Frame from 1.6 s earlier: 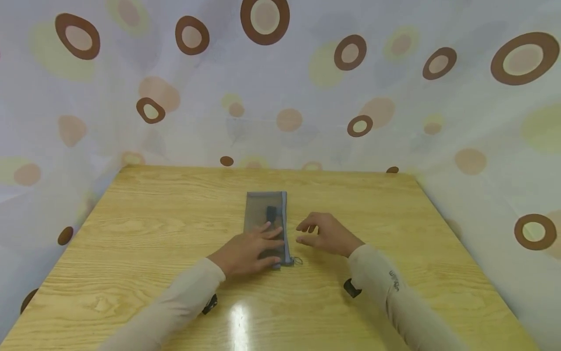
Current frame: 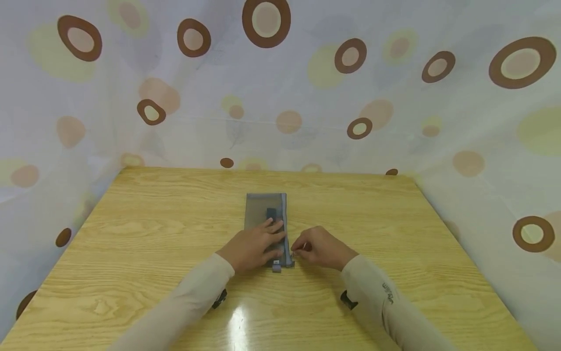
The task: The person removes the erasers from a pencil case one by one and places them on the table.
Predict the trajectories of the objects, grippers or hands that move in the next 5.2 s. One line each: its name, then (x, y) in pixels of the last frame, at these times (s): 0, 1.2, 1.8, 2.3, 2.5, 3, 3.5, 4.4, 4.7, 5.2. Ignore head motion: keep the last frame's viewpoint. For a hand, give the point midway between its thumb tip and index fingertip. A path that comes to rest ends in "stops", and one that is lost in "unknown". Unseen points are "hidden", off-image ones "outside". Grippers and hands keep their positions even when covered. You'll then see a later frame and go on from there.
left hand: (291, 242) (291, 242) (289, 242) (291, 238) (291, 238) (291, 236) (291, 236) (291, 229) stops
right hand: (300, 252) (301, 245) (300, 241) (299, 239) (299, 238) (299, 232) (298, 228) (298, 223) stops

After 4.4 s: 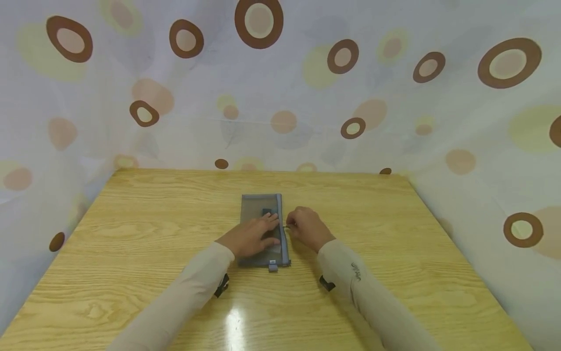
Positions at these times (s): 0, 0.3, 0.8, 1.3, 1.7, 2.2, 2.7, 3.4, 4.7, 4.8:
left hand: (286, 229) (286, 229) (287, 225) (286, 226) (286, 223) (286, 224) (286, 222) stops
right hand: (294, 224) (295, 225) (294, 221) (293, 221) (293, 216) (293, 214) (293, 213) (293, 209) (292, 202) (292, 202)

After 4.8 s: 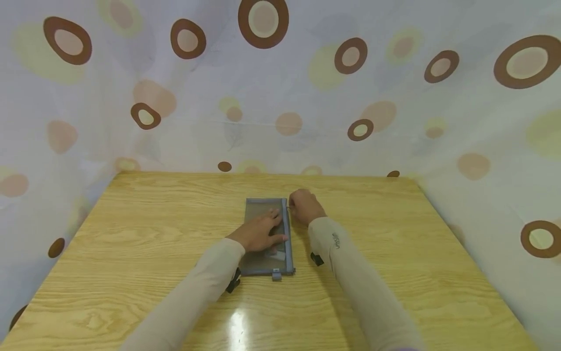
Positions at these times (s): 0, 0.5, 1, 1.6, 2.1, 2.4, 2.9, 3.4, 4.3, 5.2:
right hand: (296, 206) (296, 206) (295, 203) (296, 200) (296, 200) (297, 200) (297, 202) (299, 203) (301, 220) (294, 229)

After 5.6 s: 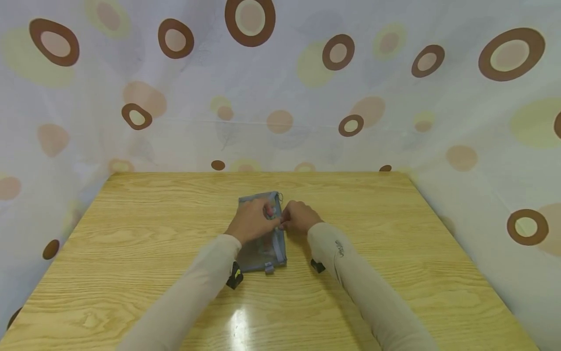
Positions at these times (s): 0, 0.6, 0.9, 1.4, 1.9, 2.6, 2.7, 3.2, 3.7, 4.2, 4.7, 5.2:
left hand: (282, 217) (269, 212) (266, 214) (263, 215) (248, 224) (252, 224) (253, 225) stops

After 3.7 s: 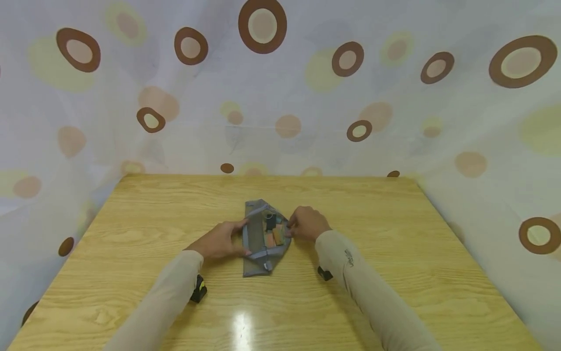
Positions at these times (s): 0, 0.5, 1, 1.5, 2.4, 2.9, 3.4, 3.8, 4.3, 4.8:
tan eraser: (278, 236) (278, 236) (278, 236) (278, 236) (278, 236) (279, 236) (279, 236) (279, 235) (281, 229) (307, 208)
right hand: (292, 230) (293, 230) (293, 230) (293, 229) (285, 227) (283, 234) (283, 235) (284, 240) (287, 231) (312, 208)

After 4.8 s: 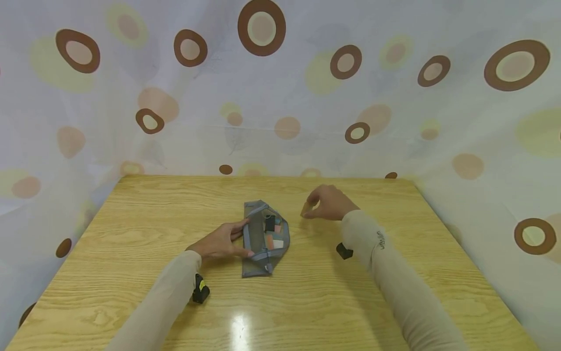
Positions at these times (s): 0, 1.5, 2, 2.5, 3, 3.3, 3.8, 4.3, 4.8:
tan eraser: (306, 210) (331, 216) (333, 215) (333, 216) (337, 219) stops
right hand: (311, 210) (336, 218) (337, 216) (338, 216) (345, 220) (344, 219) (341, 218) (324, 208) (285, 222)

